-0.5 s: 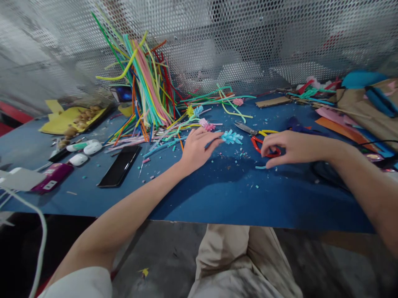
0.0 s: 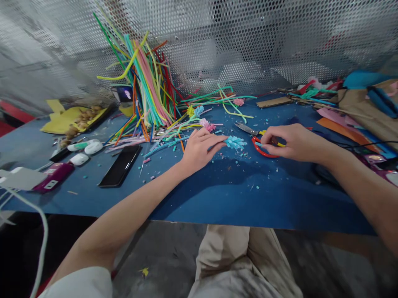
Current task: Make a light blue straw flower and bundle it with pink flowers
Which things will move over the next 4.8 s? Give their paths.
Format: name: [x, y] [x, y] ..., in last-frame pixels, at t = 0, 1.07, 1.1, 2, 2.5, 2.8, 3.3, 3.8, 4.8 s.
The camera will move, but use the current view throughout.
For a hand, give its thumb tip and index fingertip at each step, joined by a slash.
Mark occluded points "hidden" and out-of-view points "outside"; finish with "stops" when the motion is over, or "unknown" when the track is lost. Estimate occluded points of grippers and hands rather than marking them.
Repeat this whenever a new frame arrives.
short light blue pipe-cleaner piece: [258, 144] [255, 141] [254, 141] [251, 145] [252, 144] [252, 143] stops
right hand: [263, 149]/[265, 148] [266, 144]/[262, 138] [266, 144]/[261, 138] [260, 147]/[254, 141] [259, 147]/[255, 137] [260, 147]/[256, 131] [260, 147]/[251, 146] [262, 149]/[259, 146] [259, 151]/[261, 152]

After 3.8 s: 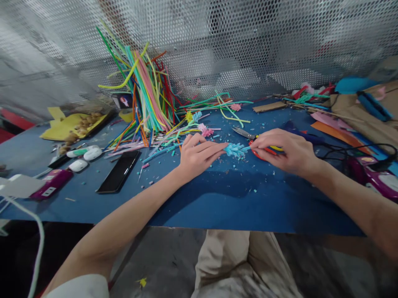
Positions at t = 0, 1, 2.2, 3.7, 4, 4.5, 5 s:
light blue pipe-cleaner flower: [235, 151] [235, 150] [233, 146] [220, 131] stops
scissors with red and yellow handles: [254, 138] [254, 138] [254, 138] [247, 144] [248, 144] [249, 144] [258, 131]
left hand: [223, 153]/[227, 146] [222, 153]/[226, 145] [220, 148]/[223, 142] [210, 136]/[211, 143] [210, 136]/[212, 142] [209, 136]/[211, 143] [210, 137]/[212, 135]
right hand: [258, 153]/[255, 150] [255, 155]/[257, 156] [264, 148]/[264, 139] [246, 163]/[252, 158] [245, 160]/[254, 159] [244, 161]/[254, 158] [250, 146]/[258, 145]

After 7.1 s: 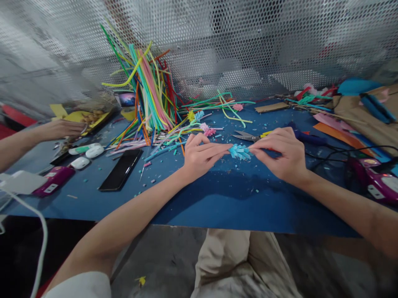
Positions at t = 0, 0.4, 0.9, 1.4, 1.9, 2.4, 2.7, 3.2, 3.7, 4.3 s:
left hand: [227, 152]/[231, 146] [227, 153]/[231, 148] [227, 154]/[230, 149] [226, 152]/[231, 148] [224, 151]/[228, 145] [227, 150]/[228, 146] [227, 150]/[227, 147] [224, 145]/[224, 148] [227, 150]/[226, 153] [227, 158]/[230, 154]
right hand: [252, 149]/[252, 150] [252, 149]/[251, 151] [250, 150]/[250, 152] [253, 150]/[251, 151] [258, 148]/[254, 143] [249, 160]/[255, 152] [251, 155]/[256, 152] [251, 153]/[252, 141] [251, 150]/[251, 151] [257, 142]/[257, 145]

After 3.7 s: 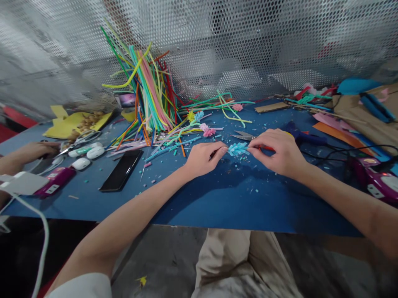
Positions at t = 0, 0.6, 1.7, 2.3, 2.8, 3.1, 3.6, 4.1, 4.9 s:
light blue pipe-cleaner flower: [238, 149] [238, 158] [236, 171] [235, 175] stops
dark blue hot glue gun: [302, 136] [302, 136] [302, 136] [302, 136] [302, 136] [302, 136] [302, 136] [297, 133] [316, 88]
left hand: [226, 150]/[226, 153] [227, 158]/[230, 154] [228, 164]/[227, 168] [215, 140]/[215, 141] [219, 135]/[218, 134] [228, 133]/[229, 132] [236, 141]/[234, 140] [236, 148]/[236, 146] [232, 144]/[230, 144]
right hand: [251, 150]/[251, 151] [256, 142]/[256, 145] [255, 146]/[253, 147] [254, 146]/[253, 148] [260, 140]/[259, 142] [270, 139]/[268, 133] [281, 135]/[298, 125] [299, 134]/[301, 136] [300, 104]/[299, 102]

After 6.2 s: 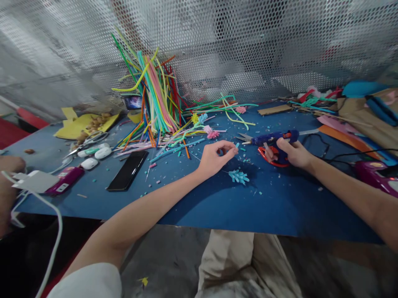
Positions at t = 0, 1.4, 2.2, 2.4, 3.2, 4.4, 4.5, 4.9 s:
light blue pipe-cleaner flower: [239, 177] [239, 177] [239, 177] [239, 177] [246, 171] [243, 143] [243, 142] [246, 147]
dark blue hot glue gun: [274, 138] [284, 129] [292, 135] stops
tiny light blue pipe-cleaner piece: [237, 146] [241, 148] [247, 154] [247, 154] [260, 135] [265, 134] [264, 136] [261, 138]
left hand: [238, 150]/[236, 152] [240, 152]/[237, 152] [246, 156]/[245, 157] [246, 156]/[245, 157] [239, 173]/[237, 173] [230, 145]/[231, 142] [230, 144]/[231, 143] [234, 150]/[234, 145]
right hand: [276, 140]/[273, 158] [271, 132]/[281, 139] [248, 159]/[248, 154] [248, 159]/[248, 155] [266, 136]/[263, 136] [272, 137]/[270, 129] [272, 138]/[268, 132] [269, 139]/[268, 131]

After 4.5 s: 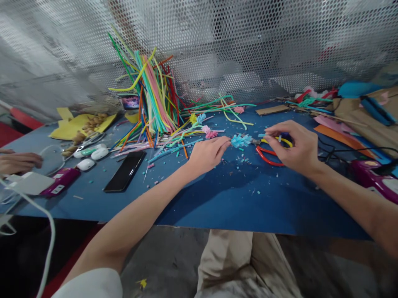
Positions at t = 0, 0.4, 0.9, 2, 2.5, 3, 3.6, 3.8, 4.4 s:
light blue pipe-cleaner flower: [241, 142] [244, 147] [242, 142] [248, 157] [248, 157] [247, 157] [246, 158] [245, 157] [244, 151]
tiny light blue pipe-cleaner piece: [261, 136] [259, 137] [259, 137] [271, 148] [260, 154] [256, 155] [254, 155] [254, 155] hidden
left hand: [228, 144]/[229, 143] [232, 150]/[232, 145] [230, 146]/[227, 147] [225, 151]/[239, 148] [225, 151]/[238, 148] [226, 151]/[238, 147] [225, 150]/[237, 148] [225, 150]/[237, 148] [223, 147]/[234, 144]
right hand: [269, 138]/[266, 132] [267, 139]/[265, 130] [268, 142]/[264, 137] [280, 146]/[277, 149] [276, 159]/[266, 159] [270, 157]/[262, 164] [264, 153]/[259, 154] [262, 155]/[259, 155] [261, 155]/[263, 152]

